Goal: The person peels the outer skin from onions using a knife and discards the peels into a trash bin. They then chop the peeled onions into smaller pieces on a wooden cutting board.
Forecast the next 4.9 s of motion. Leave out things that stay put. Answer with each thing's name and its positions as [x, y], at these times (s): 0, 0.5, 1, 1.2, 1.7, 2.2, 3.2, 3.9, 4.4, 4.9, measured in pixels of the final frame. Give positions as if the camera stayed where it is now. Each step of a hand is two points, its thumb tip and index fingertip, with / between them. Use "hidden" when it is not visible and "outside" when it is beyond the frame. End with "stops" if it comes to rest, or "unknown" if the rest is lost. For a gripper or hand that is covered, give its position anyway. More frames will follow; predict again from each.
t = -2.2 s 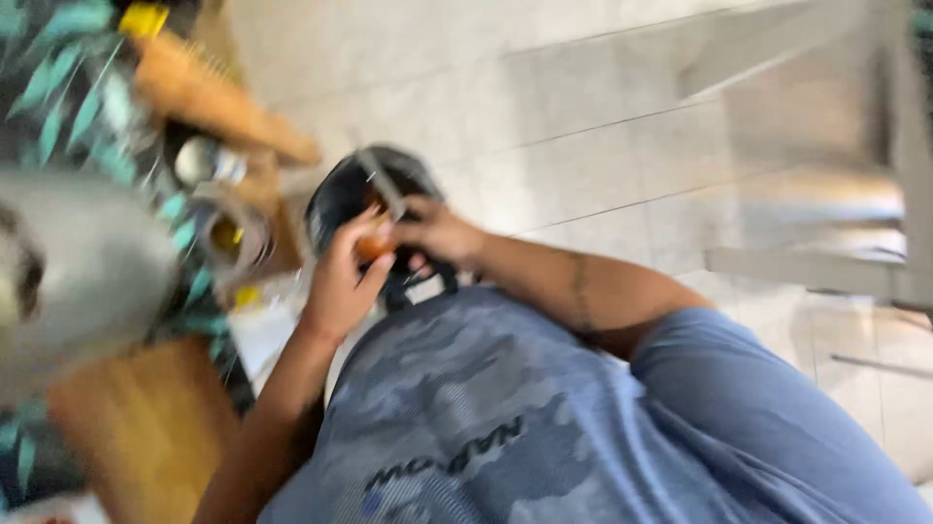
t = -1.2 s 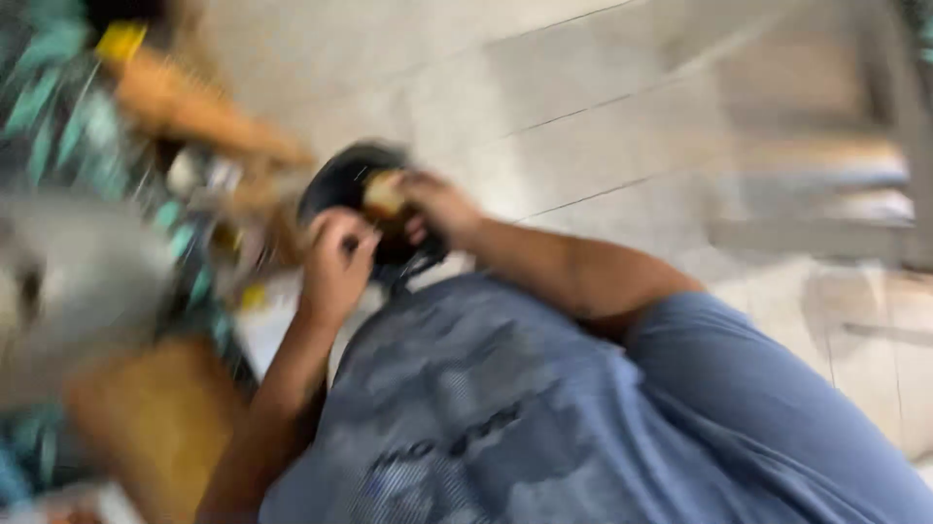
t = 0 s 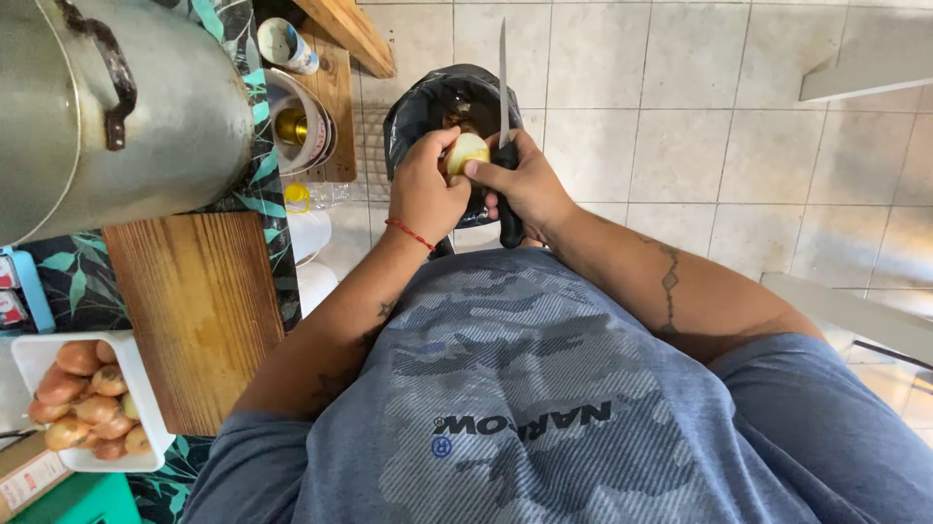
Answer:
black-handled kitchen knife: [504, 131] [506, 136] [508, 136] [513, 143] [499, 140] [500, 145] [498, 148] [497, 162] [495, 165] [523, 158]
small pale onion: [466, 153] [469, 162] [471, 165] [476, 164] [476, 163] [473, 169] [474, 159] [478, 136] [476, 134] [500, 124]
whitish onion peel layer: hidden hidden hidden [443, 162] [441, 166] [433, 167] [447, 179] [432, 162] [424, 174] [435, 175]
left hand: [455, 175]/[456, 129] [454, 174]/[456, 140] [445, 168]/[444, 164] [439, 168]/[444, 164] [452, 177]/[445, 174] [441, 177]/[431, 174] [459, 177]/[442, 179] [429, 182]/[410, 175] [420, 196]/[399, 190] [444, 188]/[423, 187]
right hand: [467, 166]/[484, 148] [472, 158]/[487, 155] [469, 168]/[488, 156] [483, 165]/[490, 153] [461, 180]/[480, 148] [466, 188]/[475, 159] [487, 143]/[477, 162] [496, 115]/[478, 146] [481, 124]/[465, 146] [501, 126]/[499, 127]

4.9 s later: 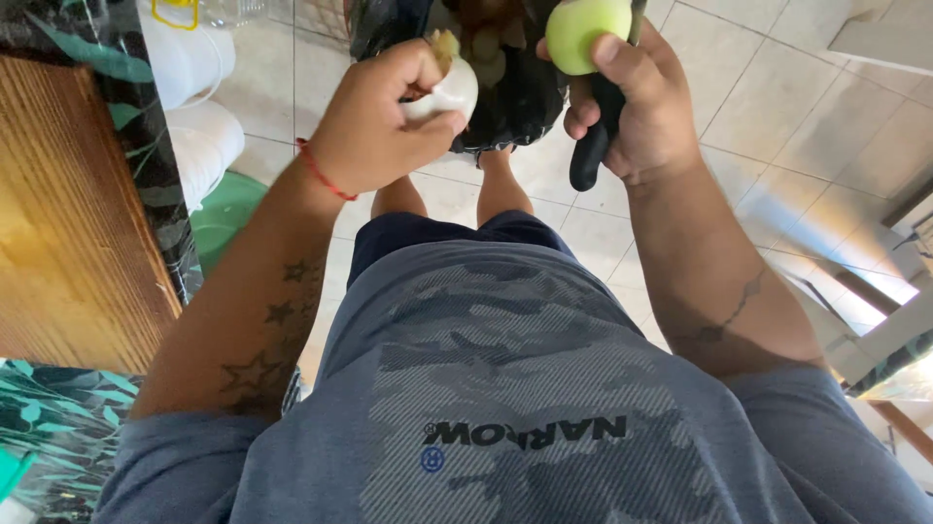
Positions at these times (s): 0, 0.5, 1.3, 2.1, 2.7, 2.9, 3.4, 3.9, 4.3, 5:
black-handled kitchen knife: [604, 109] [657, 95] [597, 57] [169, 259] [89, 257] [135, 230] [155, 246] [183, 305] [182, 288] [161, 289]
small pale onion: [586, 32] [615, 60] [432, 104] [51, 263] [58, 243] [61, 246] [36, 268] [120, 311] [132, 293] [153, 273]
left hand: [452, 113]/[419, 105] [499, 130]/[508, 94] [427, 120]/[423, 88] [93, 258]/[24, 250] [101, 251]/[37, 244] [101, 254]/[41, 247] [82, 269]/[17, 269] [136, 317]/[104, 302] [148, 303]/[113, 293] [137, 282]/[141, 266]
right hand: [596, 45]/[575, 28] [592, 94]/[613, 46] [559, 117]/[561, 49] [241, 306]/[251, 262] [157, 294]/[157, 265] [193, 266]/[178, 234] [227, 286]/[237, 262] [231, 317]/[241, 295] [211, 301]/[215, 280] [193, 302]/[194, 281]

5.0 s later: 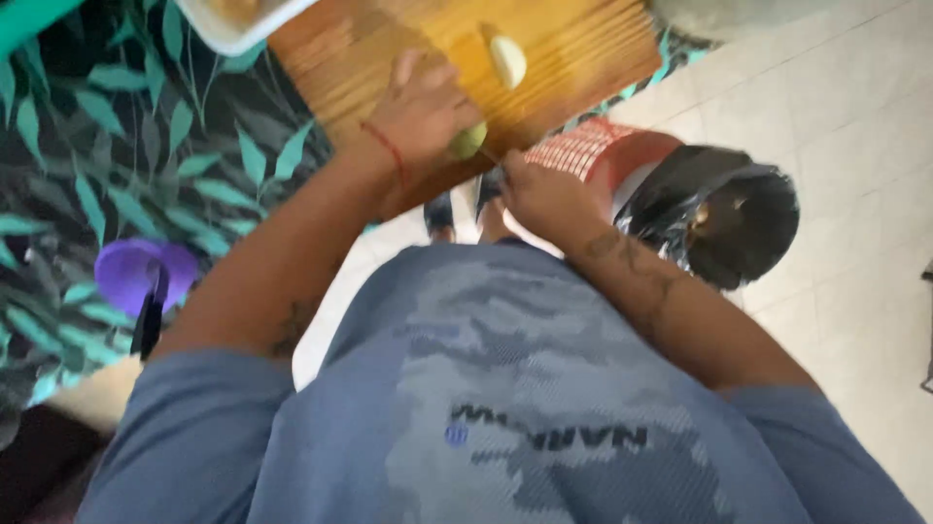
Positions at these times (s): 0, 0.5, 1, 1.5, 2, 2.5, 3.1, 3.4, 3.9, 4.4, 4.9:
black-handled kitchen knife: [490, 156] [496, 153] [494, 150] [496, 147] [527, 161] [490, 128] [490, 139] [487, 138] [484, 142] [480, 143] [515, 151]
small pale onion: [468, 138] [465, 138] [466, 145] [467, 144] [461, 144] [470, 120] stops
left hand: [450, 130]/[466, 126] [465, 130]/[469, 130] [462, 121]/[470, 121] [448, 142]/[475, 122] [456, 160]/[471, 137] [478, 148]/[456, 115] [478, 144]/[458, 117] [479, 146]/[459, 118] [473, 145]/[453, 125] [472, 145]/[455, 128] [493, 144]/[469, 102]
right hand: [500, 184]/[515, 174] [503, 186]/[521, 177] [509, 184]/[524, 177] [508, 180]/[529, 173] [565, 206]/[580, 192] [512, 190]/[531, 180] [508, 192]/[525, 182] [503, 190]/[520, 186] [502, 197]/[521, 190] [497, 197]/[516, 188] [532, 208]/[550, 201]

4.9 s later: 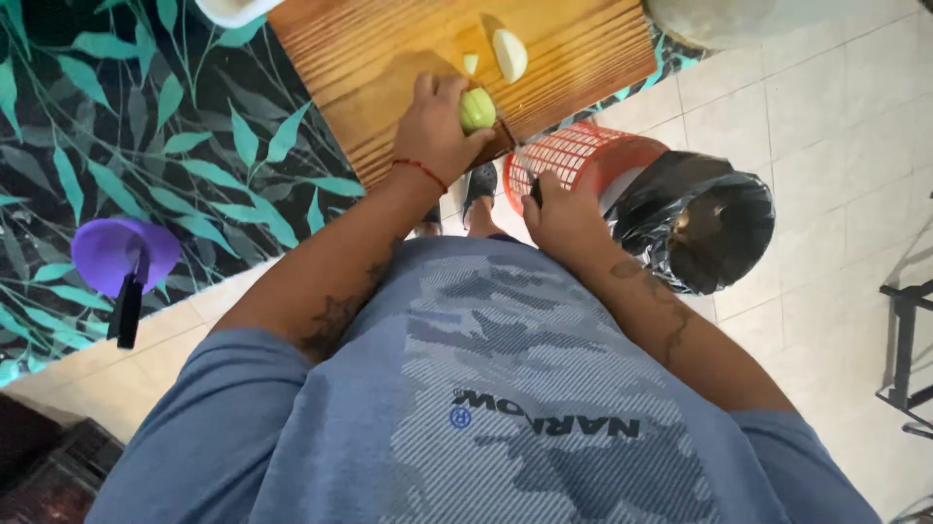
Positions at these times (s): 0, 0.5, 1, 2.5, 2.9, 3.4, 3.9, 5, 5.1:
black-handled kitchen knife: [513, 143] [723, 83] [808, 85] [594, 154] [518, 159] [491, 157] [500, 158] [509, 145] [510, 137]
peeled onion half: [509, 54] [509, 54] [509, 54] [483, 82] [491, 131] [487, 135] [483, 139] [481, 137] [482, 127]
left hand: [493, 133]/[472, 90] [608, 27]/outside [496, 37]/[478, 33] [498, 101]/[479, 65] [500, 154]/[510, 122] [489, 145]/[506, 127] [479, 140]/[486, 134] [500, 125]/[522, 99] [499, 106]/[518, 94]
right hand: [527, 200]/[545, 194] [699, 97]/[724, 98] [787, 137]/[790, 125] [615, 193]/[628, 187] [539, 193]/[554, 185] [508, 191]/[524, 181] [508, 184]/[523, 174] [519, 174]/[534, 169] [521, 175]/[533, 162]

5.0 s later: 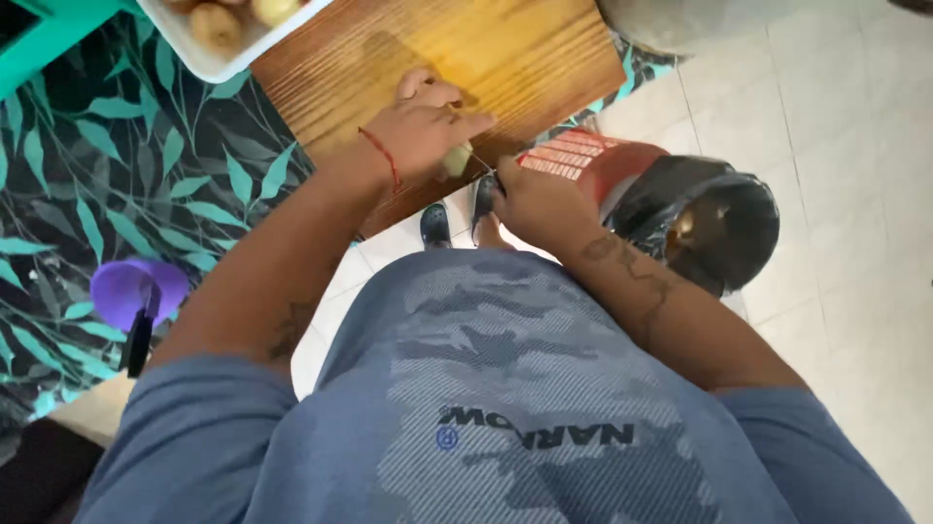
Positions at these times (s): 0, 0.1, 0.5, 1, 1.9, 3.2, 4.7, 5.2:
black-handled kitchen knife: [484, 164] [486, 156] [485, 159] [487, 163] [485, 157] [469, 156] [641, 108] [642, 119]
peeled onion half: [456, 159] [456, 150] [454, 156] [452, 162] [466, 134] [469, 134] hidden hidden
left hand: [473, 146]/[492, 120] [470, 128]/[488, 115] [456, 134]/[492, 115] [443, 171]/[447, 168] [472, 158]/[451, 132] [467, 159]/[448, 141] outside outside
right hand: [496, 191]/[512, 185] [499, 192]/[511, 178] [494, 189]/[514, 175] [501, 191]/[513, 183] [498, 196]/[513, 186] [484, 197]/[499, 188] [646, 153]/[643, 151] [636, 162]/[640, 158]

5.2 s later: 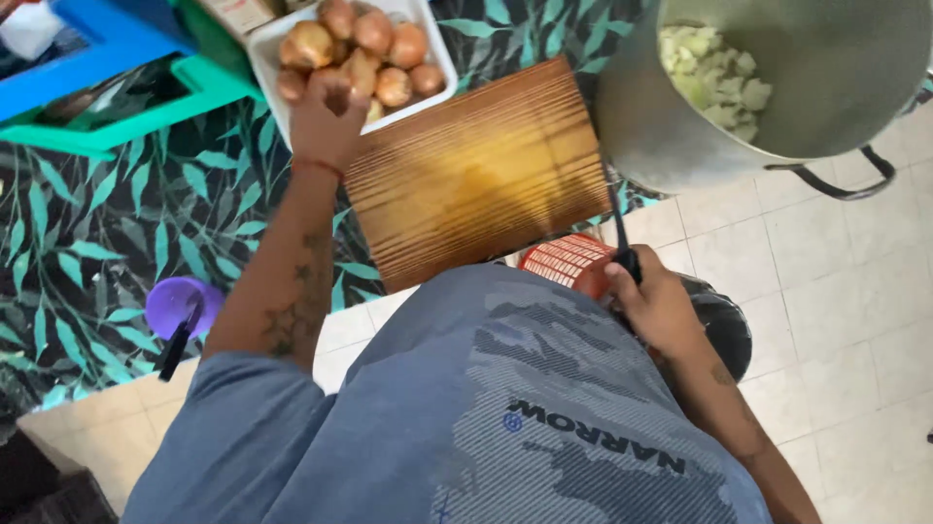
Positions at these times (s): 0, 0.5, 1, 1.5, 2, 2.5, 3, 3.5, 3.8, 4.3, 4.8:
black-handled kitchen knife: [620, 233] [628, 271] [676, 325] [784, 409] [814, 421] [800, 420] [779, 391] [796, 398] [797, 400] [812, 412] [814, 406]
orange-skinned onion: hidden [370, 18] [403, 52] [710, 351] [763, 414] [771, 399] [745, 367] [768, 381] [782, 403] [810, 434] [796, 423]
left hand: [362, 94]/[344, 89] [391, 38]/[354, 13] [397, 64]/[383, 38] [699, 369]/[720, 329] [743, 408]/[755, 380] [724, 364]/[735, 335] [744, 381]/[760, 363] [771, 384]/[776, 369] [780, 411]/[790, 387] [792, 447]/[818, 421] [779, 436]/[802, 409]
right hand: [613, 265]/[618, 263] [606, 305]/[607, 292] [664, 351]/[654, 340] [769, 432]/[754, 428] [771, 432]/[783, 408] [771, 405]/[776, 406] [768, 392]/[755, 379] [787, 409]/[768, 393] [767, 423]/[775, 405] [774, 443]/[795, 428] [780, 438]/[796, 429]

